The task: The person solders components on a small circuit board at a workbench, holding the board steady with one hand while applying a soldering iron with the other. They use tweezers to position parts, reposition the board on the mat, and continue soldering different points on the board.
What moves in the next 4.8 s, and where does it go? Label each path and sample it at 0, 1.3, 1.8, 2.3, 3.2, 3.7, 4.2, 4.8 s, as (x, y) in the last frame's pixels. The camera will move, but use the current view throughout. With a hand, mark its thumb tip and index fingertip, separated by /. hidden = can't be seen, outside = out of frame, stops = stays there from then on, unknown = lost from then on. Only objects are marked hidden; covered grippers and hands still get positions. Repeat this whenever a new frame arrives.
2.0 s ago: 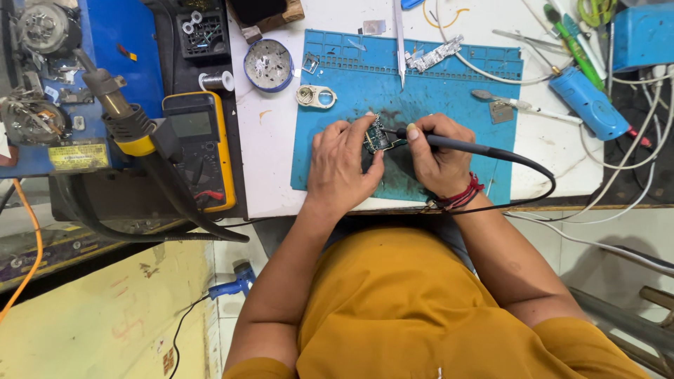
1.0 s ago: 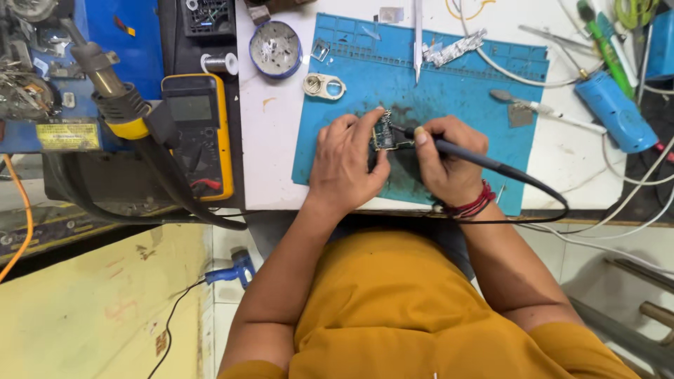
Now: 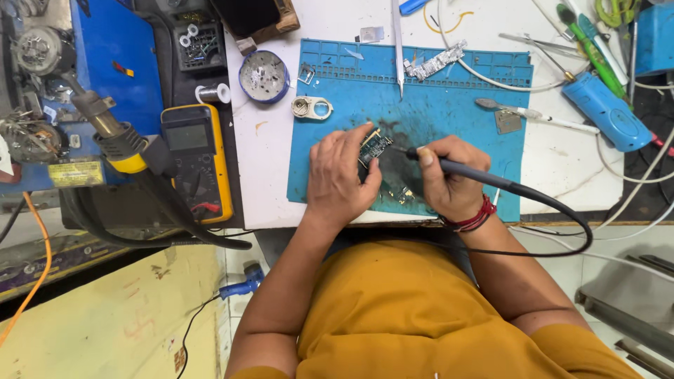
soldering iron with dark grey handle: (453, 167) (448, 176) (446, 176) (452, 171) (472, 152) (462, 163) (458, 155) (447, 168)
long metal tweezers: (398, 48) (398, 48) (398, 48) (398, 48) (396, 46) (326, 89) (326, 153) (349, 155)
left hand: (374, 163)/(369, 124) (381, 169)/(378, 132) (380, 169)/(378, 132) (379, 168)/(377, 131) (409, 53)/(389, 26) (340, 118)/(333, 95) (350, 152)/(346, 145) (370, 155)/(368, 148)
right hand: (424, 148)/(427, 154) (417, 158)/(426, 162) (416, 157)/(424, 163) (424, 153)/(429, 158) (456, 134)/(451, 131) (444, 148)/(442, 143) (426, 140)/(428, 138) (420, 151)/(426, 155)

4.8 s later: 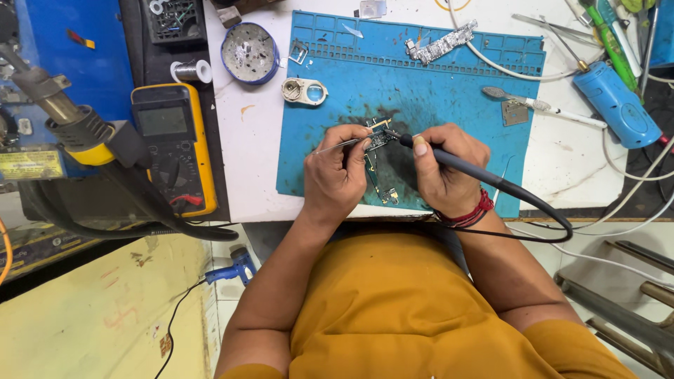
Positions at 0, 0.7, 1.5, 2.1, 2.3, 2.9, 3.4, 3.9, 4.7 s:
right hand: (417, 137)/(423, 142) (415, 139)/(420, 144) (417, 140)/(423, 147) (419, 142)/(424, 149) (418, 143)/(424, 150) (418, 142)/(424, 149) (418, 140)/(423, 147) (417, 139)/(423, 146) (418, 134)/(429, 130)

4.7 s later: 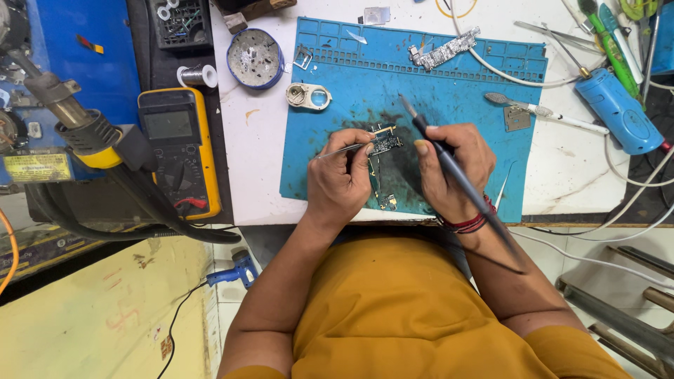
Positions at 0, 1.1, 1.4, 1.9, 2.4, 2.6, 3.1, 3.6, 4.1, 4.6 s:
soldering iron with dark grey handle: (444, 157) (449, 166) (448, 166) (447, 168) (447, 166) (448, 165) (448, 167) (451, 168) stops
right hand: (421, 138)/(432, 135) (423, 147)/(429, 152) (421, 147)/(427, 152) (421, 150)/(425, 155) (421, 148)/(427, 153) (422, 148)/(428, 153) (422, 148)/(428, 153) (424, 149)/(430, 154) stops

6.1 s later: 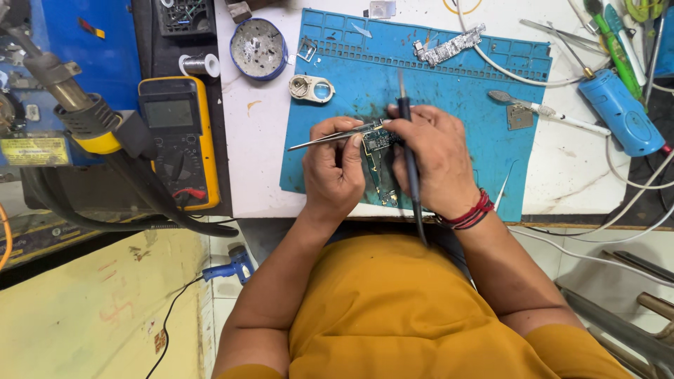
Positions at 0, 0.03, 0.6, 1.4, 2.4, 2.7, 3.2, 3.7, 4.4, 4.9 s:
soldering iron with dark grey handle: (408, 147) (406, 147) (419, 144) (441, 146) (453, 171) (455, 170) stops
small green circuit board: (377, 142) (377, 142) (378, 134) (387, 129) stops
long metal tweezers: (333, 137) (331, 136) (327, 146) (329, 140) (351, 142) stops
left hand: (356, 136)/(349, 123) (355, 135)/(348, 123) (357, 141)/(344, 130) (357, 138)/(346, 129) (373, 143)/(366, 141) stops
right hand: (404, 150)/(393, 123) (402, 150)/(392, 123) (396, 153)/(402, 120) (408, 141)/(437, 113) (428, 151)/(430, 154) (428, 149)/(430, 154) (428, 150)/(432, 155) (429, 151)/(432, 156) stops

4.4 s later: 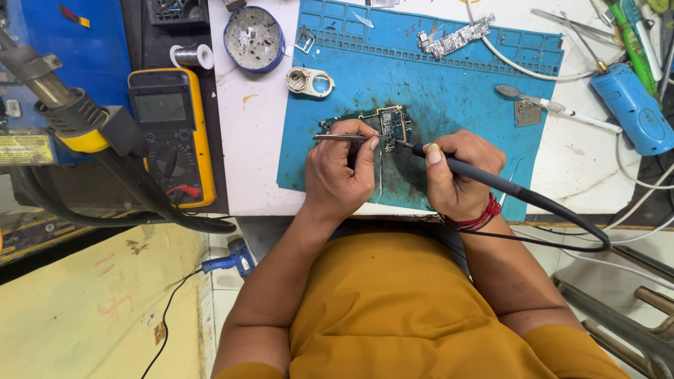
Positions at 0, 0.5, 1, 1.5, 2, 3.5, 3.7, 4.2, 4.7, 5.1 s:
soldering iron with dark grey handle: (460, 167) (463, 168) (457, 173) stops

